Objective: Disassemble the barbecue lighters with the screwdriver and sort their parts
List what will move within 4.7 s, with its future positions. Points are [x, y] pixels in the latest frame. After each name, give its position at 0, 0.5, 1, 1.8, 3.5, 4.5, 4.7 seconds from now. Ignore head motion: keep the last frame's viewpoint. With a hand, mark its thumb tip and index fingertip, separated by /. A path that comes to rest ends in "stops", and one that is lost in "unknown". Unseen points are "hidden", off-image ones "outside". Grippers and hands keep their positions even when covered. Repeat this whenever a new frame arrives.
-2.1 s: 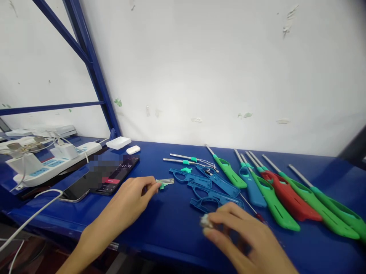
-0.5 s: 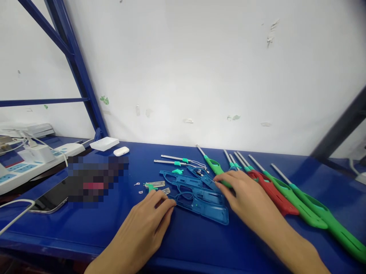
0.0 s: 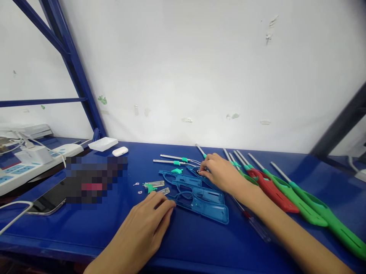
green barbecue lighter with metal nozzle: [205, 156] [205, 156] [216, 169] [235, 192] [221, 232] [199, 218] [197, 214]
screwdriver with red and clear handle: [249, 218] [249, 218] [249, 218] [249, 218] [249, 218] [295, 212] [298, 213]
blue lighter casing half: [203, 208] [203, 208] [202, 198] [188, 162] [193, 167] stops
blue lighter casing half: [181, 180] [181, 180] [181, 180] [182, 156] [190, 161] stops
left hand: [169, 208]/[178, 211] [172, 218]/[184, 215] [200, 225]/[206, 208] [195, 182]/[196, 171] [194, 239]/[201, 220] [175, 221]/[187, 209] [176, 217]/[187, 210]
right hand: [199, 172]/[199, 165] [207, 166]/[208, 159] [216, 171]/[218, 166] [236, 197]/[238, 214] unknown

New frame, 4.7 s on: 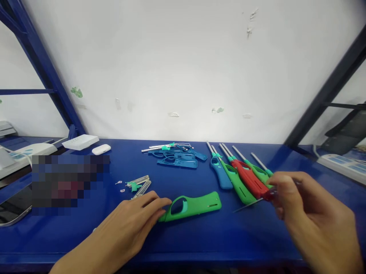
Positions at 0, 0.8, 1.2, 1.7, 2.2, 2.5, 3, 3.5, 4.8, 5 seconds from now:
green barbecue lighter with metal nozzle: [180, 208] [189, 202] stops
screwdriver with red and clear handle: [266, 197] [247, 182] [252, 181] [244, 180] [243, 181] [232, 176] [237, 177] [235, 178] stops
left hand: [159, 213]/[171, 204] [178, 212]/[193, 204] [175, 214]/[192, 205] [173, 213]/[195, 205] [173, 212]/[194, 205] [172, 213]/[195, 204] [172, 212]/[195, 206] [174, 212]/[195, 205] stops
right hand: [271, 176]/[266, 185] [248, 164]/[247, 173] [255, 163]/[253, 176] [246, 164]/[245, 176] [242, 168]/[241, 175] [224, 172]/[227, 162] [236, 167]/[235, 163] [233, 167]/[230, 162] [237, 168]/[229, 161] [235, 169]/[232, 166]

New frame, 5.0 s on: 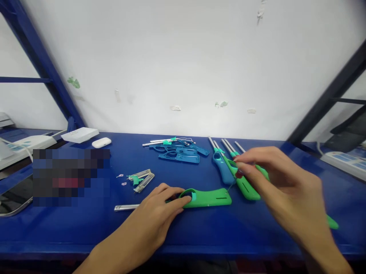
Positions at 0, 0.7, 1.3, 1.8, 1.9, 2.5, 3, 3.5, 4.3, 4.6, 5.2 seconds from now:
screwdriver with red and clear handle: [238, 174] [244, 179] [241, 175] [241, 171] [240, 171] [242, 170] [249, 164] [228, 190] [213, 184] stops
left hand: [178, 207]/[196, 201] [179, 208]/[197, 203] [178, 207]/[195, 199] [178, 208]/[195, 201] [178, 208]/[195, 201] [178, 208]/[194, 200] [178, 208]/[194, 200] [178, 207]/[194, 201] [178, 207]/[196, 203] [178, 209]/[197, 204] [173, 218]/[193, 205]
right hand: [241, 164]/[238, 161] [237, 176]/[255, 182] [239, 172]/[242, 168] [239, 169]/[235, 157] [237, 170]/[235, 158] [238, 169]/[235, 157] [249, 162]/[252, 156] [230, 185]/[231, 189] [225, 188]/[229, 196] [215, 178]/[222, 187] [115, 174]/[120, 167]

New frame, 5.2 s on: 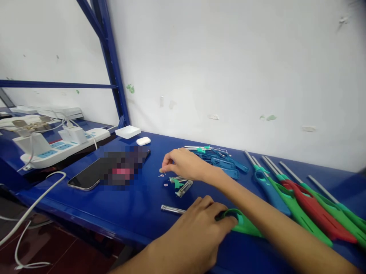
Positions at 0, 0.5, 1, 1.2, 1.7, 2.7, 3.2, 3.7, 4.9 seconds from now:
green barbecue lighter with metal nozzle: [237, 221] [237, 221] [237, 222] [237, 221] [237, 222] [237, 223] [237, 223] [244, 226] [248, 223]
clear fuel tank: [180, 179] [180, 179] [180, 174] [178, 174] [177, 168] stops
small teal plastic trigger: [177, 183] [177, 183] [177, 183] [177, 183] [171, 176] stops
left hand: [216, 232]/[239, 224] [222, 238]/[236, 223] [219, 235]/[235, 224] [220, 236]/[235, 224] [221, 237]/[236, 224] [225, 240]/[232, 222] [215, 229]/[232, 222] [216, 224]/[233, 224] [240, 224]/[238, 219]
right hand: [160, 172]/[162, 166] [175, 181]/[175, 175] [178, 175]/[179, 170] [181, 176]/[183, 171] [174, 177]/[179, 175] [196, 159]/[199, 163] [264, 243]/[255, 221] [267, 244]/[262, 232] [295, 232]/[273, 212]

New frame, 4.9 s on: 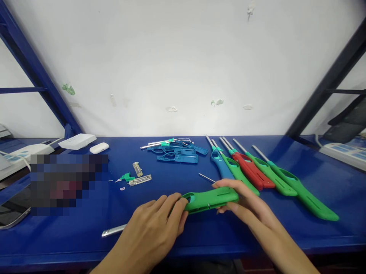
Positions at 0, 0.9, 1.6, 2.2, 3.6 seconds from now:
clear fuel tank: hidden [215, 194] [218, 196] [214, 196] [222, 182]
left hand: [183, 207]/[187, 202] [177, 195]/[183, 195] [170, 201]/[173, 195] [167, 197]/[175, 196] [180, 193]/[187, 197]
right hand: [228, 198]/[216, 186] [219, 195]/[215, 186] [219, 198]/[220, 192] [221, 193]/[219, 193] [232, 181]/[228, 181]

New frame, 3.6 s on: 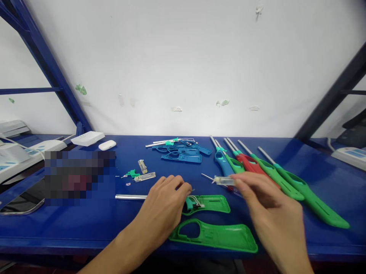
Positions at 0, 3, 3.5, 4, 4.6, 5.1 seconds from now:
green barbecue lighter with metal nozzle: [192, 204] [178, 199] stops
clear fuel tank: [225, 181] [214, 223] hidden hidden [147, 184] [147, 184]
left hand: [183, 191]/[189, 195] [220, 196]/[210, 225] [206, 187]/[195, 215] [141, 170]/[132, 185] [125, 178]/[118, 189] [135, 178]/[136, 182]

